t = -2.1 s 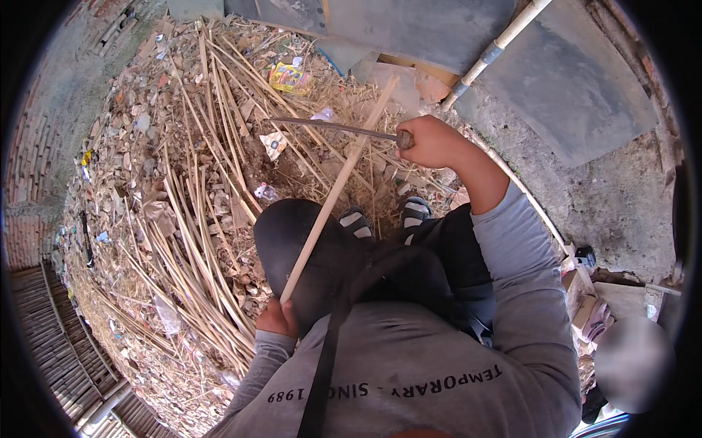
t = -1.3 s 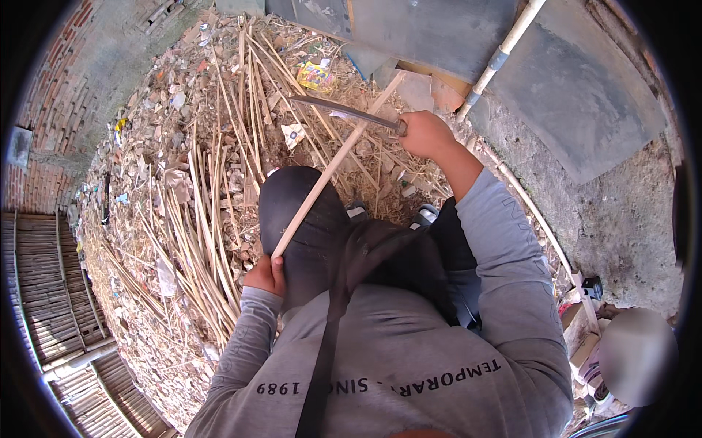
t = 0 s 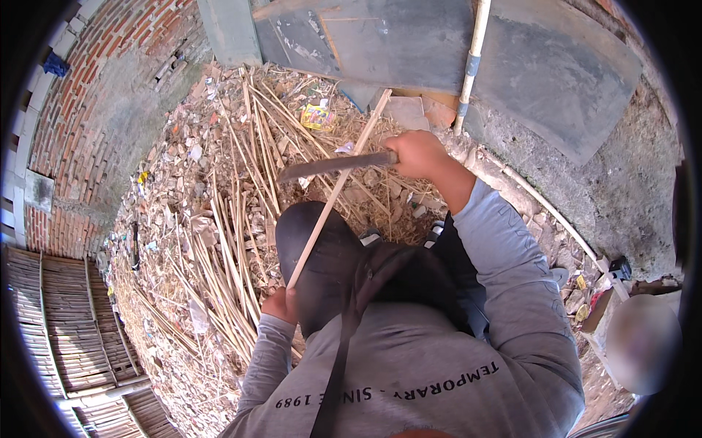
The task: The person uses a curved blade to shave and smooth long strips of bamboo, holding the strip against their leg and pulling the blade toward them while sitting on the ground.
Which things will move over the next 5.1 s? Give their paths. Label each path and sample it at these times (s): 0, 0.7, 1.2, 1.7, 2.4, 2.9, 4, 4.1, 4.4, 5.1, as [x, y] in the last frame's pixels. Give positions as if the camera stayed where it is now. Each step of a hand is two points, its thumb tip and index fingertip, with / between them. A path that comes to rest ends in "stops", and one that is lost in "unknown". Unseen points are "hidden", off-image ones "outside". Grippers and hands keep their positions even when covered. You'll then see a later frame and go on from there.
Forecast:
long pale bamboo strip: [333, 195] [325, 207] [318, 190] [322, 203] [329, 194] [324, 188] [337, 194] [334, 195] [330, 190] [318, 186]
curved machete blade: [342, 163] [391, 121] [386, 79] [348, 165] [342, 164] [327, 187] [367, 130] [356, 132] [333, 163] [323, 176]
left hand: [292, 289]/[286, 297] [277, 303]/[273, 311] [282, 297]/[285, 298] [288, 305]/[277, 300] [294, 295]/[288, 299] [286, 287]/[282, 293] stops
right hand: [401, 158]/[399, 148] [421, 142]/[420, 136] [414, 124]/[420, 117] [394, 175]/[393, 163] [394, 177]/[394, 164] [382, 185]/[380, 173] [398, 162]/[398, 152] [394, 163]/[394, 153] [381, 182]/[381, 172] [375, 188]/[378, 178]

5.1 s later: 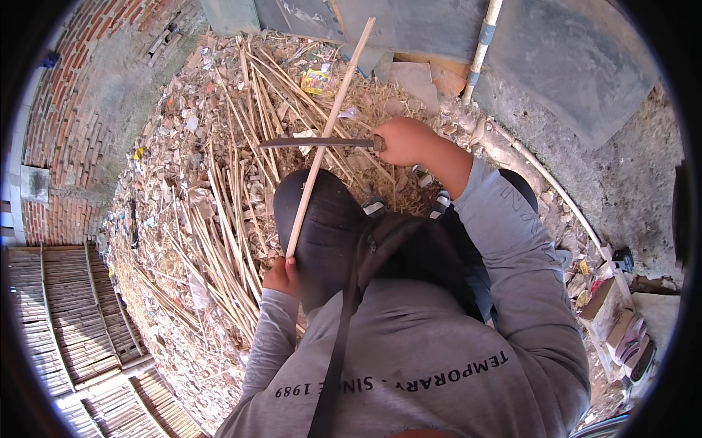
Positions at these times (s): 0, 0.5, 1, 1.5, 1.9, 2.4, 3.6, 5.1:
long pale bamboo strip: [320, 152] [329, 158] [333, 163] [339, 160] [343, 167] [342, 157] [329, 155] [326, 161]
curved machete blade: [326, 141] [326, 163] [320, 164] [326, 167] [319, 177] [325, 163] [313, 179] [337, 119]

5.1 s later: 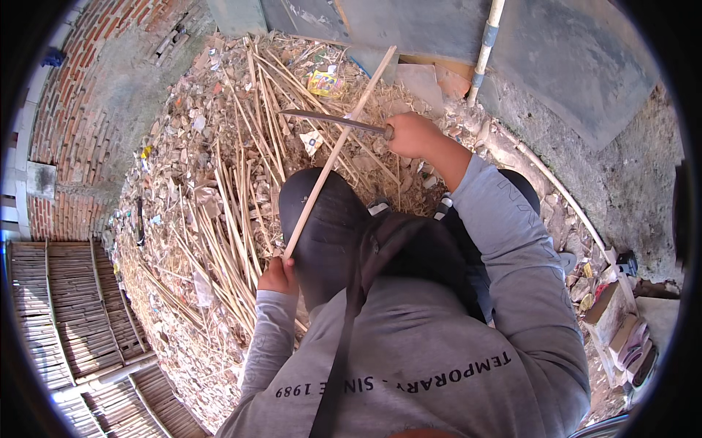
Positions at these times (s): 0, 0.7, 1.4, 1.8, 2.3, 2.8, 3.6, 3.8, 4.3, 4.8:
curved machete blade: [341, 120] [319, 180] [320, 159] [329, 137] [323, 135] [323, 152] [332, 129] [319, 162] [348, 106] [361, 112]
right hand: [393, 146]/[389, 138] [381, 178]/[379, 167] [382, 161]/[381, 155] [385, 152]/[384, 145] [384, 153]/[382, 145] [387, 156]/[383, 150] [389, 151]/[386, 142] [381, 165]/[377, 157] [393, 147]/[390, 140] [404, 137]/[402, 130]

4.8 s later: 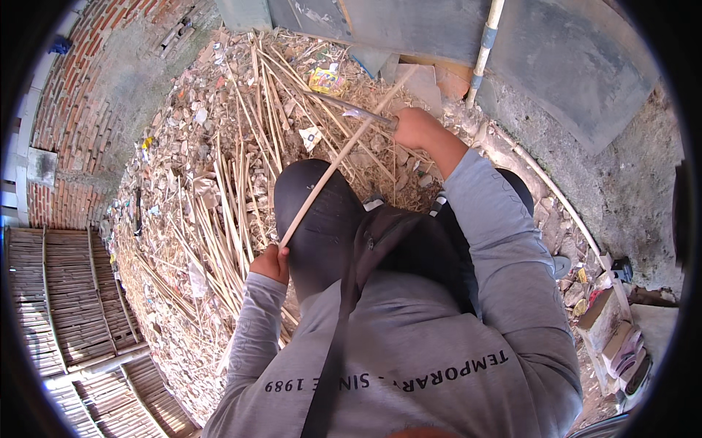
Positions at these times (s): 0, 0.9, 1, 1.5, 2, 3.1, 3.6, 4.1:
curved machete blade: [355, 109] [334, 137] [321, 139] [313, 149] [310, 170] [382, 82] [347, 101] [319, 161]
right hand: [397, 134]/[395, 128] [384, 160]/[382, 155] [378, 156]/[376, 151] [374, 157]/[371, 149] [374, 155]/[373, 145] [417, 118]/[415, 111] [395, 124]/[399, 112] [378, 158]/[378, 146]

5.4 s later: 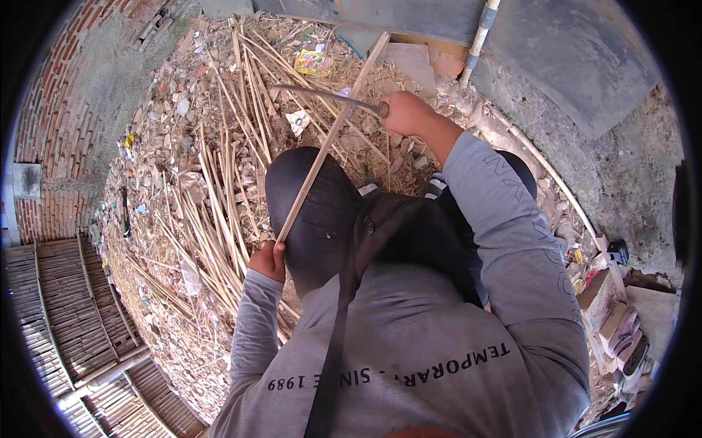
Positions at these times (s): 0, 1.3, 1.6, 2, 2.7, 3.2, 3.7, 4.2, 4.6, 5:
long pale bamboo strip: [326, 148] [329, 153] [327, 141] [321, 132] [332, 153] stops
curved machete blade: [333, 96] [317, 129] [328, 94] [317, 123] [332, 106] [311, 145] [319, 128] [340, 103] [363, 94] [365, 90]
right hand: [387, 122]/[385, 116] [382, 136]/[379, 128] [382, 123]/[384, 114] [373, 137]/[370, 129] [389, 127]/[386, 121] [379, 141]/[377, 132] [386, 133]/[383, 125] [394, 120]/[389, 109] [394, 116]/[393, 107] [394, 114]/[391, 104]

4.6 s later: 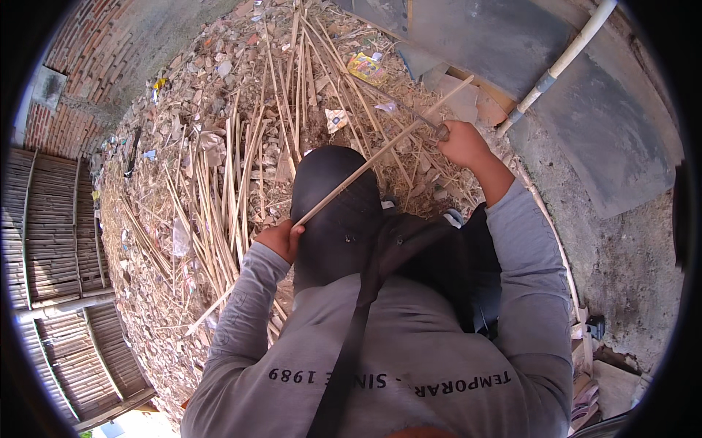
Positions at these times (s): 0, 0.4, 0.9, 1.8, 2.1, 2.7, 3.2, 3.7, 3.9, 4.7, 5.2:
long pale bamboo strip: [374, 159] [373, 159] [370, 159] [367, 152] [368, 155] [356, 183] [359, 170] [355, 169] [359, 164] [362, 157] [367, 159]
curved machete blade: [417, 115] [419, 112] [390, 112] [370, 122] [418, 93] [372, 143] [420, 112] [404, 99] [397, 99] [380, 122] [381, 121]
left hand: [301, 228]/[291, 232] [298, 226]/[288, 231] [296, 227]/[286, 235] [296, 230]/[285, 237] [289, 228]/[278, 235] [272, 254]/[264, 262] [274, 253]/[268, 260] [273, 256]/[268, 264] [273, 253]/[271, 264] [300, 232]/[290, 237] [301, 233]/[288, 239]
right hand: [439, 145]/[440, 136] [439, 144]/[438, 133] [434, 146]/[433, 134] [430, 150]/[429, 136] [451, 133]/[451, 121] [434, 160]/[431, 148] [443, 143]/[445, 132] [443, 137]/[444, 126] [438, 138]/[440, 126] [433, 150]/[431, 141] [439, 150]/[436, 140]

